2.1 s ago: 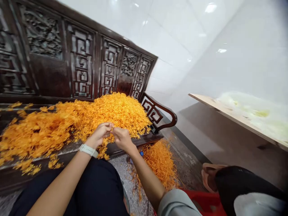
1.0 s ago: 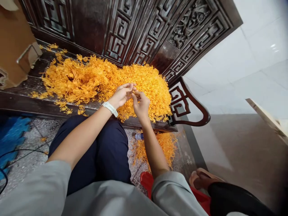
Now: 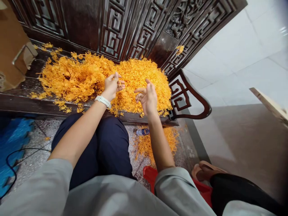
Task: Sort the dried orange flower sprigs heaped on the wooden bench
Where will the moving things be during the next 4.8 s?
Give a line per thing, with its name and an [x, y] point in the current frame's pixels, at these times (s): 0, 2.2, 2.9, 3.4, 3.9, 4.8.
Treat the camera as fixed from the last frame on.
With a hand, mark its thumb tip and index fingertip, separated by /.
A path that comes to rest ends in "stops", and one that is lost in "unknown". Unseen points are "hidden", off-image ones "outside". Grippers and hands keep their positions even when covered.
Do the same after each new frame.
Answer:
orange flower sprig: [120, 83] hidden [116, 77] [127, 88] [117, 77] [128, 85]

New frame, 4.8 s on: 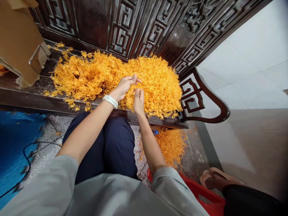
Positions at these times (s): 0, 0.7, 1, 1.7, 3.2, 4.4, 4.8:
orange flower sprig: [136, 84] [122, 77] [134, 83] [123, 73] [134, 71] [132, 90] [130, 93]
left hand: [138, 75]/[138, 84] [121, 61]/[123, 74] [132, 71]/[132, 81] [120, 63]/[120, 74] [126, 64]/[128, 76] [125, 66]/[128, 79] [125, 68]/[126, 78]
right hand: [138, 88]/[134, 91] [153, 100]/[135, 103] [141, 83]/[139, 83] [157, 76]/[152, 76] [152, 78]/[149, 79] [135, 97]/[132, 109] [132, 110]/[132, 124]

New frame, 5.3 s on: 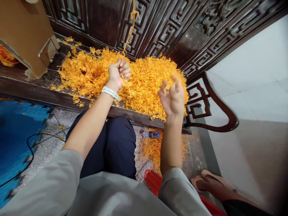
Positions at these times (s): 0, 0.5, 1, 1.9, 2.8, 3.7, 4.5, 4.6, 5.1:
orange flower sprig: [123, 63] [134, 85] [133, 74] [127, 77] [131, 83] [130, 63] [140, 101] [143, 99] [140, 93]
left hand: [116, 51]/[119, 65] [132, 63]/[131, 75] [132, 56]/[132, 68] [127, 56]/[126, 67] [134, 64]/[132, 73] [134, 67]/[132, 72] [141, 71]/[141, 81] [147, 72]/[143, 82] [140, 75]/[140, 82]
right hand: [172, 82]/[168, 81] [133, 91]/[133, 100] [183, 88]/[172, 84] [144, 119]/[139, 137] [179, 82]/[173, 79] [108, 163]/[110, 173] [137, 111]/[136, 119] [142, 109]/[144, 116] [144, 110]/[145, 116]

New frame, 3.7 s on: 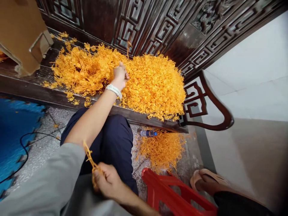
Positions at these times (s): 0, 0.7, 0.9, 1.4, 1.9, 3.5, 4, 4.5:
orange flower sprig: [127, 60] [136, 99] [139, 98] [137, 91] [126, 80] hidden hidden hidden
left hand: [131, 64]/[129, 70] [138, 69]/[137, 79] [143, 69]/[140, 80] [137, 72]/[136, 80] [128, 56]/[131, 69] unknown
right hand: [101, 162]/[103, 172] [132, 110]/[132, 117] [137, 108]/[140, 115] [140, 109]/[141, 115] [180, 103]/[161, 104] [170, 163]/[165, 163] [183, 101]/[181, 102] [112, 84]/[116, 72]

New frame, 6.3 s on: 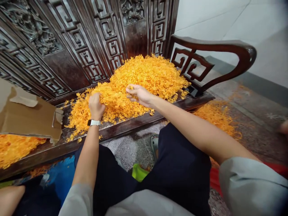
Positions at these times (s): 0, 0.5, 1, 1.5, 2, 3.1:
tangled bunch of orange flower sprigs: [115, 96] [129, 85] [127, 93] [156, 85] [180, 78] [148, 86]
left hand: [103, 102]/[102, 95] [86, 105]/[80, 100] [117, 101]/[109, 91] [113, 104]/[114, 97] [98, 105]/[95, 100] [166, 116]/[167, 116]
right hand: [123, 89]/[130, 89] [136, 83]/[137, 82] [128, 86]/[133, 89] unknown

